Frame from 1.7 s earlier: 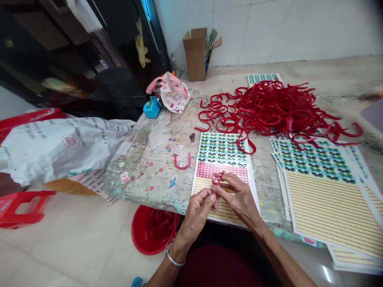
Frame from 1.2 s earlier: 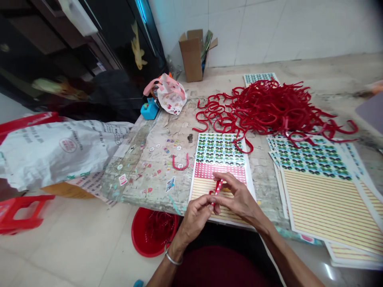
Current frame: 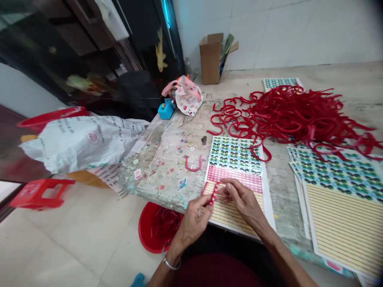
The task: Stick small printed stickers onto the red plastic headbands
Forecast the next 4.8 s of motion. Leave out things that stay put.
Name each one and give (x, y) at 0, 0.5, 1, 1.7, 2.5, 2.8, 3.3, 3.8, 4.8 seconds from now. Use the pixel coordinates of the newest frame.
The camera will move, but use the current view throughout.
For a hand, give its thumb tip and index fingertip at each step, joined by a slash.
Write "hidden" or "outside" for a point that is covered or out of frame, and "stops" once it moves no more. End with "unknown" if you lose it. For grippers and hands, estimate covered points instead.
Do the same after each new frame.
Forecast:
red plastic headband: (214, 195) (172, 175) (166, 175) stops
red plastic headband: (193, 169) (190, 166) (182, 170) stops
red plastic headband: (262, 156) (262, 156) (259, 150) (258, 190) (206, 164) (209, 162) (208, 161) (209, 161) (241, 157)
yellow-handled craft knife: (226, 201) (226, 201) (226, 201) (226, 201) (237, 195) (228, 184) (214, 170) (223, 165) (264, 175)
left hand: (212, 206)/(220, 202) (177, 179)/(180, 173) (183, 179)/(184, 171) (228, 191)/(240, 190) (202, 183)/(204, 183) (206, 178)/(208, 178) (206, 175)/(208, 175) (206, 176)/(209, 175) (234, 171)/(237, 173)
right hand: (228, 186)/(222, 182) (193, 171)/(189, 172) (258, 155)/(255, 152) (263, 175)/(260, 185) (239, 196)/(237, 197) (232, 187)/(229, 188) (215, 175)/(215, 178) (220, 171)/(223, 172) (243, 178)/(244, 178)

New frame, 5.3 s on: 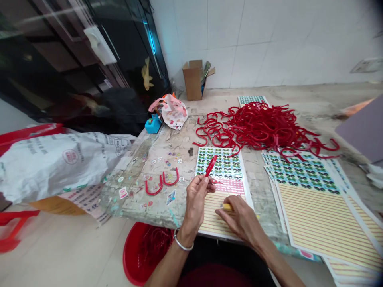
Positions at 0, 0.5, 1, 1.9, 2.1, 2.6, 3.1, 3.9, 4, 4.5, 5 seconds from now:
red plastic headband: (211, 165) (214, 170) (211, 178) (224, 186) (223, 187) (223, 187) (224, 189) (222, 191) stops
red dotted sticker strip: (218, 183) (221, 190) (228, 189) (226, 189) (225, 189) (225, 190) (227, 189) (243, 184) (242, 185) (231, 186) (241, 188)
left hand: (209, 178)/(211, 179) (211, 186)/(215, 186) (210, 190)/(212, 190) (222, 198)/(228, 198) (222, 198)/(228, 198) (223, 198)/(228, 200) (224, 198)/(229, 200) (221, 199)/(224, 205) (221, 199)/(224, 205) (220, 199)/(224, 207) (226, 197)/(229, 202)
right hand: (221, 210)/(225, 207) (229, 191)/(227, 190) (246, 185)/(248, 185) (231, 189)/(232, 192) (229, 189)/(229, 191) (229, 189)/(230, 191) (228, 189)/(229, 191) (227, 191)/(223, 189) (227, 191)/(223, 189) (227, 189)/(223, 187) (229, 195)/(223, 191)

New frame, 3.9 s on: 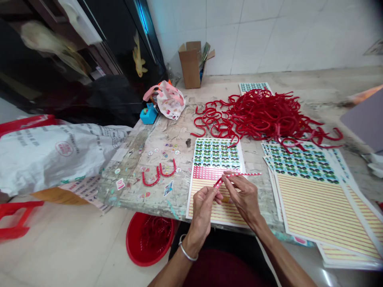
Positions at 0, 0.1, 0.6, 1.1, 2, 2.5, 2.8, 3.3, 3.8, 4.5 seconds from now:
red plastic headband: (219, 182) (219, 182) (217, 182) (219, 182) (220, 190) (224, 191) (224, 192) (225, 185) (225, 186) (225, 182)
red dotted sticker strip: (241, 175) (239, 176) (229, 177) (238, 179) (233, 180) (239, 178) (233, 181) (241, 175) (245, 176) (242, 180)
left hand: (218, 190)/(221, 196) (218, 190)/(221, 196) (217, 190)/(221, 197) (223, 188)/(226, 193) (221, 195)/(223, 202) (224, 201)/(227, 204) (222, 201)/(226, 205) (225, 203)/(231, 203) (224, 199)/(226, 203) (225, 195)/(227, 199)
right hand: (224, 182)/(220, 179) (224, 182)/(221, 179) (224, 179)/(221, 178) (226, 186)/(221, 182) (234, 183)/(235, 186) (234, 183)/(237, 189) (231, 184)/(232, 188) (235, 181)/(236, 184) (238, 182)/(239, 184) (240, 184)/(239, 185)

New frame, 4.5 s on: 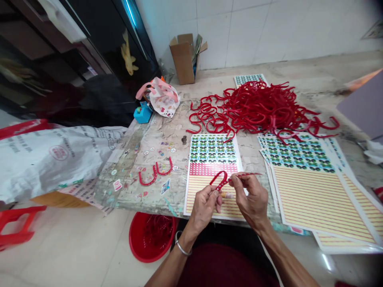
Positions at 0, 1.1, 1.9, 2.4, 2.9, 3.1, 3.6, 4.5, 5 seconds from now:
red plastic headband: (220, 178) (226, 187) (228, 199) (224, 185) (226, 189) (224, 188) (227, 188) (169, 176) (164, 177)
red dotted sticker strip: (237, 175) (243, 173) (228, 193) (226, 187) (228, 179) (227, 179) (228, 184) hidden hidden
left hand: (220, 190)/(223, 194) (220, 198)/(225, 200) (232, 197)/(239, 200) (228, 195)/(231, 199) (230, 207)/(237, 204) (227, 201)/(234, 194) (230, 204)/(237, 198) (174, 181)/(178, 174) (175, 182)/(177, 174)
right hand: (234, 179)/(234, 180) (238, 176)/(239, 181) (232, 189)/(228, 185) (229, 188)/(226, 185) (228, 193)/(226, 173) (222, 197)/(224, 174) (226, 194)/(225, 172) (214, 142)/(212, 140) (190, 129)/(191, 131)

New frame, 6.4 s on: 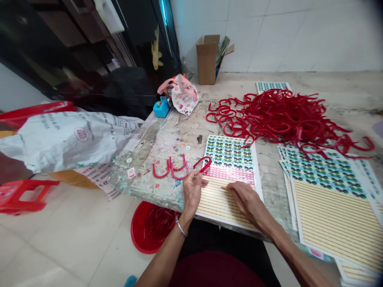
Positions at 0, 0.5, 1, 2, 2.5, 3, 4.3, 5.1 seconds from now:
red plastic headband: (205, 163) (204, 160) (203, 160) (210, 161) (229, 165) (229, 166) (243, 146) (238, 161)
yellow-handled craft knife: (227, 188) (211, 172) (211, 172) (297, 161) (244, 178) (253, 190) (231, 194) (252, 191)
red dotted sticker strip: hidden hidden hidden hidden (228, 183) (230, 184) (240, 168) (248, 178)
left hand: (202, 174)/(202, 174) (202, 171)/(203, 172) (202, 171)/(203, 171) (209, 172)/(209, 174) (223, 180)/(227, 182) (223, 182)/(226, 183) (234, 167)/(234, 166) (232, 179)/(234, 179)
right hand: (230, 191)/(225, 191) (211, 171)/(211, 173) (210, 171)/(210, 174) (294, 161)/(297, 159) (237, 182)/(244, 180) (238, 186)/(237, 194) (227, 196)/(228, 183) (254, 181)/(256, 184)

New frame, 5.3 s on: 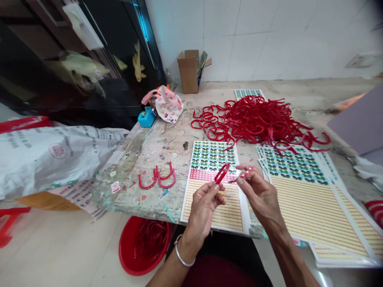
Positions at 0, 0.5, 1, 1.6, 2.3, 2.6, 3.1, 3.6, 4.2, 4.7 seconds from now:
red plastic headband: (223, 172) (232, 182) stops
left hand: (220, 186)/(222, 187) (230, 194)/(233, 195) (230, 195)/(233, 195) (231, 195)/(233, 196) (232, 195)/(235, 196) (232, 195)/(236, 196) (231, 194)/(234, 197) (232, 197)/(236, 200) (234, 197)/(236, 201) (232, 198)/(235, 205)
right hand: (238, 181)/(241, 184) (235, 186)/(234, 188) (234, 186)/(235, 191) (233, 186)/(234, 191) (235, 186)/(235, 190) (236, 186)/(236, 191) (237, 185)/(233, 183) (236, 188)/(236, 190) stops

